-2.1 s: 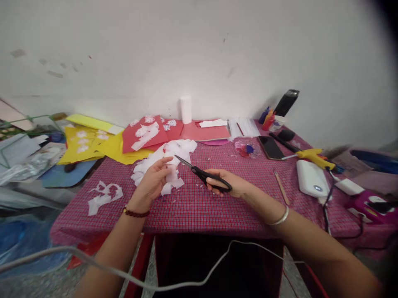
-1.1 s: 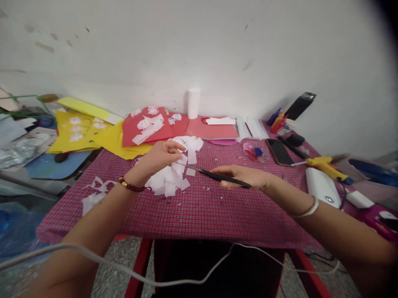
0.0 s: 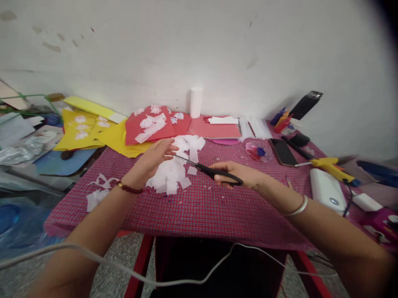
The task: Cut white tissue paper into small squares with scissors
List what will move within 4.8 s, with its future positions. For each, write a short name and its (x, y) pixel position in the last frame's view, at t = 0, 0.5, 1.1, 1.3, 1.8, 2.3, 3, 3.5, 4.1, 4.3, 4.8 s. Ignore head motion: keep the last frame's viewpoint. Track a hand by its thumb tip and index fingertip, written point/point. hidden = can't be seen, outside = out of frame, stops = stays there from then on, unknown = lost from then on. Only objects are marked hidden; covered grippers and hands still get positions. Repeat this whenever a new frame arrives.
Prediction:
black-handled scissors: (208, 171) (207, 168) (204, 175) (200, 173) (201, 175) (199, 174) (199, 175) (196, 176) (205, 176) (204, 175) (194, 178)
white tissue paper strip: (172, 162) (171, 170) (169, 166) (168, 166) (165, 165) (168, 164) (161, 161) (166, 164) (165, 161) (160, 161) (165, 164)
left hand: (174, 141)/(177, 142) (175, 170)/(170, 172) (169, 164)/(169, 158) (171, 166)/(169, 164) (166, 162)/(166, 150) (172, 164)/(172, 152) (162, 160)/(157, 150) (170, 165)/(168, 152) (165, 162)/(162, 148) (163, 163)/(160, 150) (168, 168)/(168, 152)
right hand: (212, 179)/(206, 177) (211, 175)/(208, 175) (211, 185)/(201, 181) (205, 182)/(196, 179) (205, 183)/(196, 180) (201, 180)/(194, 180) (203, 181)/(196, 181) (197, 184)/(195, 183) (210, 179)/(205, 183) (211, 176)/(204, 183) (195, 189)/(191, 186)

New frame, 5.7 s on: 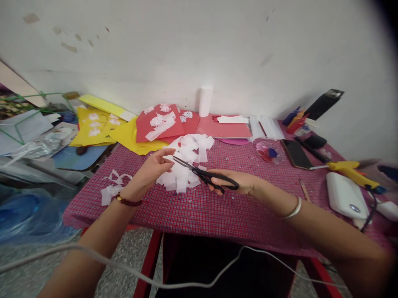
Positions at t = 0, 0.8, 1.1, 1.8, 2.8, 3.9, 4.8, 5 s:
black-handled scissors: (205, 175) (248, 163) (253, 162) (252, 165) (247, 165) (205, 198) (202, 197) (200, 194)
white tissue paper strip: hidden hidden hidden (165, 129) (155, 129) (167, 192) stops
left hand: (174, 165)/(175, 152) (173, 149)/(173, 149) (191, 157)/(192, 155) (185, 139)/(189, 132) (155, 118)/(150, 120) (168, 191)/(166, 181) (173, 181)/(160, 158) (169, 182)/(166, 169)
right hand: (211, 181)/(206, 183) (252, 171)/(244, 171) (257, 169)/(250, 171) (253, 171)/(244, 167) (250, 171)/(237, 166) (209, 211)/(194, 199) (204, 206)/(192, 198) (201, 201)/(192, 195)

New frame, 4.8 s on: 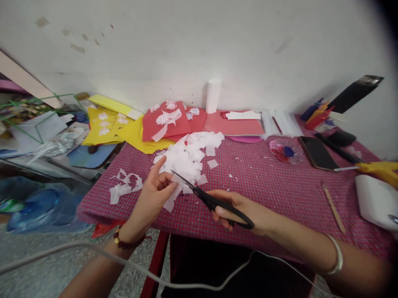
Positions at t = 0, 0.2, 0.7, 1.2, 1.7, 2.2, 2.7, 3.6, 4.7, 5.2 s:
black-handled scissors: (210, 201) (207, 197) (202, 188) (200, 198) (201, 199) (205, 194) (209, 198) (203, 198) (215, 194) (224, 203)
white tissue paper strip: (173, 192) (173, 193) (158, 190) (166, 194) (169, 196) (165, 195) (164, 184) (163, 185) (174, 175) (174, 169)
left hand: (179, 182)/(166, 157) (175, 183)/(172, 169) (164, 181)/(163, 186) (171, 189)/(171, 197) (174, 189)/(174, 199) (170, 187)/(171, 194) (166, 180)/(163, 183) (166, 182)/(163, 187) (179, 167)/(177, 173) (178, 164)/(173, 169)
right hand: (212, 211)/(199, 200) (209, 205)/(199, 197) (207, 198)/(204, 201) (205, 209)/(199, 207) (207, 211)/(205, 212) (209, 203)/(210, 207) (216, 207)/(213, 212) (210, 208)/(209, 212) (231, 195)/(207, 203) (242, 214)/(231, 224)

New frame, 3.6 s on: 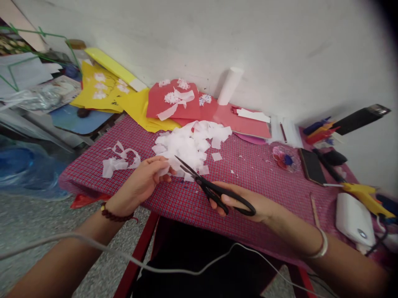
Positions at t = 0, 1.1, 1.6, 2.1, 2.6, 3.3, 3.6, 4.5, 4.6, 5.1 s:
black-handled scissors: (211, 189) (224, 186) (232, 197) (222, 196) (221, 194) (229, 189) (229, 200) (229, 187) (229, 185) (283, 155)
white tissue paper strip: (165, 168) (181, 160) (183, 153) (187, 168) (188, 169) (183, 166) (184, 167) (175, 155) (173, 151) hidden
left hand: (172, 165)/(168, 170) (187, 153)/(186, 157) (189, 149)/(182, 152) (191, 163)/(189, 172) (193, 165)/(189, 174) (187, 164)/(185, 168) (189, 164)/(186, 170) (182, 158)/(180, 153) (179, 157)/(178, 139) (205, 146)/(204, 143)
right hand: (223, 200)/(212, 203) (243, 190)/(213, 194) (252, 211)/(233, 218) (233, 211)/(216, 208) (230, 205)/(217, 205) (239, 198)/(224, 200) (240, 212)/(225, 213) (243, 196)/(227, 208) (242, 192)/(224, 203) (299, 161)/(270, 155)

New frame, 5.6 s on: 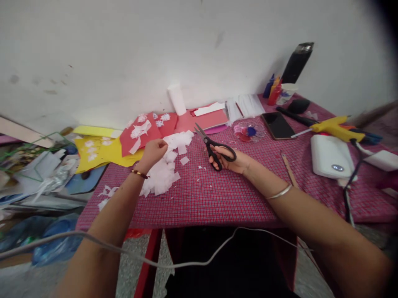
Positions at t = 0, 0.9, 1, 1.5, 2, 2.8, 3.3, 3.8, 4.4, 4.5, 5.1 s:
black-handled scissors: (211, 147) (208, 150) (207, 153) (180, 189) (173, 195) (185, 190) (190, 192) (180, 195) (179, 194) (179, 194) (178, 190)
white tissue paper strip: (135, 147) (134, 133) (130, 133) (140, 189) (145, 195) (151, 201) (151, 194) (154, 197) (152, 197) (152, 197) (136, 184)
left hand: (167, 148)/(168, 150) (135, 127)/(136, 128) (130, 125)/(131, 129) (145, 180)/(144, 184) (148, 190)/(153, 173) (158, 192)/(157, 193) (156, 185)/(157, 185) (160, 186)/(159, 190) (158, 183)/(159, 186) (159, 184)/(159, 186) (140, 173)/(140, 173)
right hand: (214, 147)/(209, 151) (210, 155)/(206, 160) (210, 159)/(201, 157) (180, 200)/(173, 190) (170, 204)/(169, 197) (182, 195)/(182, 193) (190, 199)/(194, 206) (178, 202)/(184, 207) (178, 201)/(183, 206) (178, 201)/(184, 206) (186, 188)/(176, 202)

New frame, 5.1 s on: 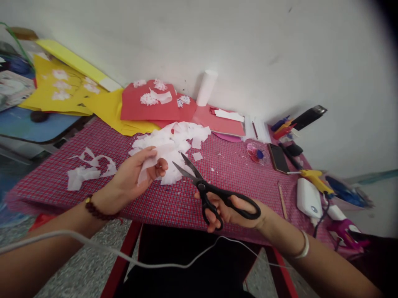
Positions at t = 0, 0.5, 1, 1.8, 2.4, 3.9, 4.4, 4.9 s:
black-handled scissors: (211, 192) (221, 194) (228, 196) (220, 205) (216, 197) (216, 193) (220, 189) (221, 182)
white tissue paper strip: (149, 166) (164, 169) (178, 166) (182, 183) (181, 180) (185, 173) (171, 164) (170, 162)
left hand: (160, 154)/(161, 154) (174, 159)/(176, 158) (187, 155)/(184, 157) (189, 179)/(186, 181) (182, 183)/(177, 183) (188, 175)/(182, 175) (174, 164)/(167, 164) (176, 164)/(166, 162)
right hand: (234, 197)/(200, 203) (247, 196)/(204, 200) (257, 200)/(213, 204) (223, 223)/(205, 203) (219, 207)/(207, 200) (220, 202)/(212, 203) (230, 192)/(221, 203) (236, 184)/(216, 191)

